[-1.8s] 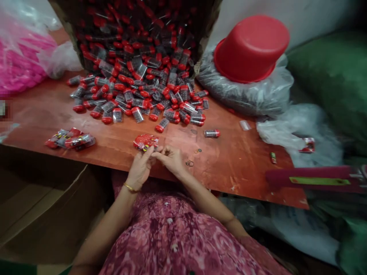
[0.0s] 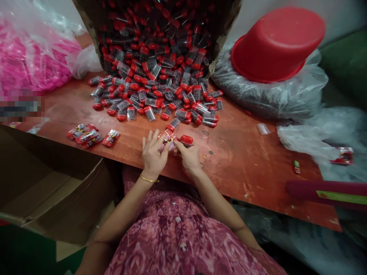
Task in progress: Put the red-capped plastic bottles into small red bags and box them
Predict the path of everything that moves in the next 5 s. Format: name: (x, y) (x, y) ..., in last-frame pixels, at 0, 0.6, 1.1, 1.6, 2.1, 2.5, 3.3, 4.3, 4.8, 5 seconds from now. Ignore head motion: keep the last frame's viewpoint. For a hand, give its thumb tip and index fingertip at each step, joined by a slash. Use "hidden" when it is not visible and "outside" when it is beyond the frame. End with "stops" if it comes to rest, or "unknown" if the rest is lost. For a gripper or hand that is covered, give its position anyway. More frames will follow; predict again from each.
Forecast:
red-capped plastic bottle: (186, 142) (185, 151) (188, 157) (185, 158) (182, 161) (180, 157) (173, 153) (116, 138) (95, 136) (95, 136)
small red printed bag: (167, 139) (162, 141) (166, 145) (163, 144) (168, 149) (170, 147) (164, 147) (112, 136) (93, 136) (93, 136)
red-capped plastic bottle: (173, 125) (173, 125) (173, 125) (173, 125) (173, 125) (173, 125) (173, 125) (170, 126) (181, 141) (182, 141)
left hand: (168, 143)/(166, 136) (169, 139)/(167, 143) (173, 142)/(168, 149) (171, 142)/(167, 150) (173, 148)/(172, 152) (179, 153)/(176, 151) (166, 143)/(167, 145) (121, 132)/(126, 135) (123, 133)/(125, 134) (156, 140)/(151, 138)
right hand: (173, 141)/(178, 145) (184, 153)/(180, 149) (191, 153)/(185, 156) (186, 165)/(182, 151) (181, 167)/(180, 154) (179, 162)/(180, 151) (174, 158)/(176, 147) (166, 131)/(167, 128) (177, 145)/(181, 135) (179, 144)/(182, 135)

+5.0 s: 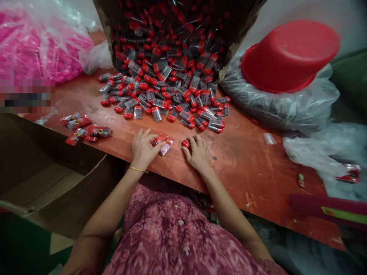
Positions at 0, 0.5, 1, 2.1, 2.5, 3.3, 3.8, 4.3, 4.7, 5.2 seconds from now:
red-capped plastic bottle: (187, 144) (188, 147) (192, 142) (192, 160) (189, 163) (187, 156) (180, 153) (151, 140) (118, 134) (122, 141)
small red printed bag: (164, 143) (165, 143) (170, 144) (171, 145) (175, 149) (180, 145) (175, 147) (148, 139) (116, 132) (121, 140)
red-capped plastic bottle: hidden hidden (202, 123) (202, 123) (202, 123) (202, 123) (202, 123) (202, 123) (197, 122) (197, 144)
left hand: (162, 141)/(157, 138) (164, 143)/(165, 141) (174, 144)/(172, 147) (174, 143)/(170, 147) (178, 149)/(175, 149) (189, 161)/(184, 162) (183, 148)/(181, 154) (156, 137)/(157, 145) (120, 134)/(125, 140) (165, 144)/(161, 142)
right hand: (183, 147)/(188, 138) (179, 147)/(180, 141) (178, 145)/(175, 152) (199, 158)/(194, 167) (196, 157)/(195, 174) (195, 155)/(188, 167) (188, 153)/(180, 160) (172, 135)/(177, 138) (188, 131)/(184, 124) (192, 146)/(200, 144)

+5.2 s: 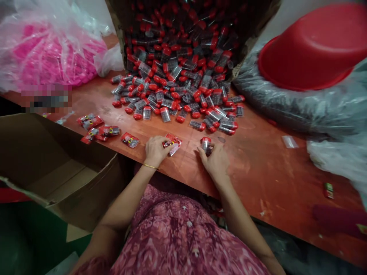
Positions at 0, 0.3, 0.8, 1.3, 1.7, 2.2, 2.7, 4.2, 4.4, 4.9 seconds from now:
red-capped plastic bottle: (206, 145) (205, 146) (198, 144) (202, 147) (202, 159) (207, 164) (196, 169) (187, 159) (186, 157) (175, 153)
small red printed bag: (171, 144) (172, 143) (179, 142) (181, 143) (177, 145) (179, 146) (178, 148) (179, 150) (179, 149) (171, 149)
left hand: (173, 144)/(170, 142) (171, 142)/(170, 141) (182, 146)/(180, 143) (185, 143)/(181, 147) (184, 141)/(179, 148) (186, 142)/(181, 148) (185, 142)/(182, 150) (189, 152)/(187, 153) (191, 154)/(187, 152) (181, 149)/(179, 155)
right hand: (202, 147)/(209, 145) (205, 150)/(210, 148) (187, 145)/(189, 144) (193, 150)/(192, 152) (209, 156)/(193, 161) (214, 159)/(195, 167) (201, 162)/(195, 170) (192, 157)/(190, 165) (191, 156)/(189, 162) (181, 154)/(180, 157)

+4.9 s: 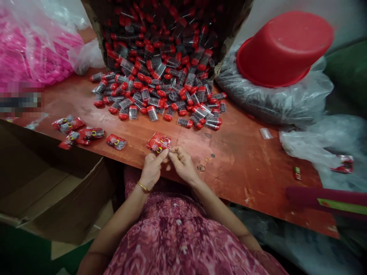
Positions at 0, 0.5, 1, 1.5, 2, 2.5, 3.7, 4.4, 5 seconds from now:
red-capped plastic bottle: (163, 153) (106, 128) (109, 129) stops
small red printed bag: (159, 149) (104, 128) (107, 129) stops
red-capped plastic bottle: (185, 122) (183, 123) (192, 138) (192, 139) (195, 140) (192, 145) (178, 148) (173, 146) (167, 145)
small red printed bag: hidden (159, 143) (162, 142) (161, 141) (173, 137) (168, 143) (167, 142) (166, 139) (162, 142)
left hand: (169, 148)/(168, 154) (102, 126)/(112, 124) (165, 144)/(163, 142) (161, 141)/(163, 139) (172, 143)/(166, 137) (175, 141)/(170, 146) (175, 143)/(171, 142) (173, 140)/(172, 141) (170, 143)/(170, 142)
right hand: (169, 153)/(169, 156) (184, 126)/(181, 119) (190, 143)/(196, 139) (187, 143)/(191, 140) (178, 140)/(186, 143) (182, 148)/(185, 149) (177, 154)/(177, 143) (175, 150)/(173, 148) (165, 151)/(166, 149)

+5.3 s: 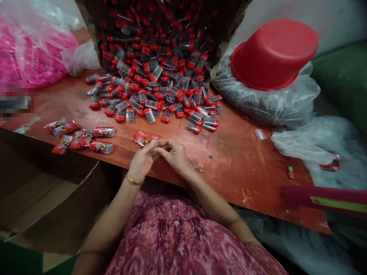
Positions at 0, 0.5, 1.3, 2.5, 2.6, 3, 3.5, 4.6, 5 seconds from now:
red-capped plastic bottle: (152, 143) (92, 136) stops
small red printed bag: (145, 140) (88, 136) (92, 137) stops
red-capped plastic bottle: (193, 128) (195, 138) (185, 144) (183, 159) (183, 159) (183, 160) (180, 159) (172, 151) (171, 155)
small red printed bag: hidden (158, 146) (161, 141) (165, 144) (164, 145) (164, 146) (164, 147) (163, 141) (162, 146)
left hand: (153, 139)/(154, 139) (107, 125)/(120, 127) (166, 145)/(167, 143) (173, 140)/(170, 146) (174, 141)/(170, 147) (171, 142)/(168, 148) (175, 148)/(170, 146) (173, 145)/(171, 145) (173, 147)/(172, 148)
right hand: (157, 146)/(161, 146) (190, 142)/(191, 142) (174, 147)/(178, 145) (185, 166)/(182, 151) (184, 166)/(181, 150) (183, 166)/(182, 152) (179, 164)/(178, 150) (177, 157)/(178, 157) (176, 158)/(177, 158)

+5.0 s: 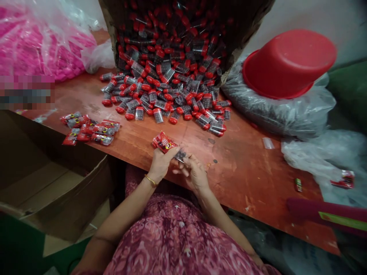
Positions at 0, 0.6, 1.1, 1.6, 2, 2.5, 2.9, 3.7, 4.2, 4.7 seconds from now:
red-capped plastic bottle: (178, 154) (179, 156) (178, 153) (181, 152) (183, 156) (184, 158) (186, 160) (183, 168) (196, 163) (192, 163)
small red printed bag: (168, 145) (166, 146) (170, 143) (174, 144) (173, 145) (173, 145) (173, 144) (189, 145) (175, 145) (179, 147)
left hand: (180, 147)/(179, 148) (182, 150)/(180, 147) (182, 147)/(182, 150) (176, 147)/(178, 154) (173, 139)/(174, 144) (173, 132)/(170, 139) (174, 131)/(171, 138) (191, 137)/(189, 143) (174, 134)/(174, 140) (179, 136)/(177, 142)
right hand: (182, 157)/(183, 158) (181, 159)/(182, 157) (178, 160)/(179, 161) (183, 156)/(183, 156) (184, 159)/(184, 159) (187, 163)/(187, 163) (189, 164)/(190, 163) (189, 169)/(185, 166) (202, 165)/(200, 162) (199, 165)/(196, 162)

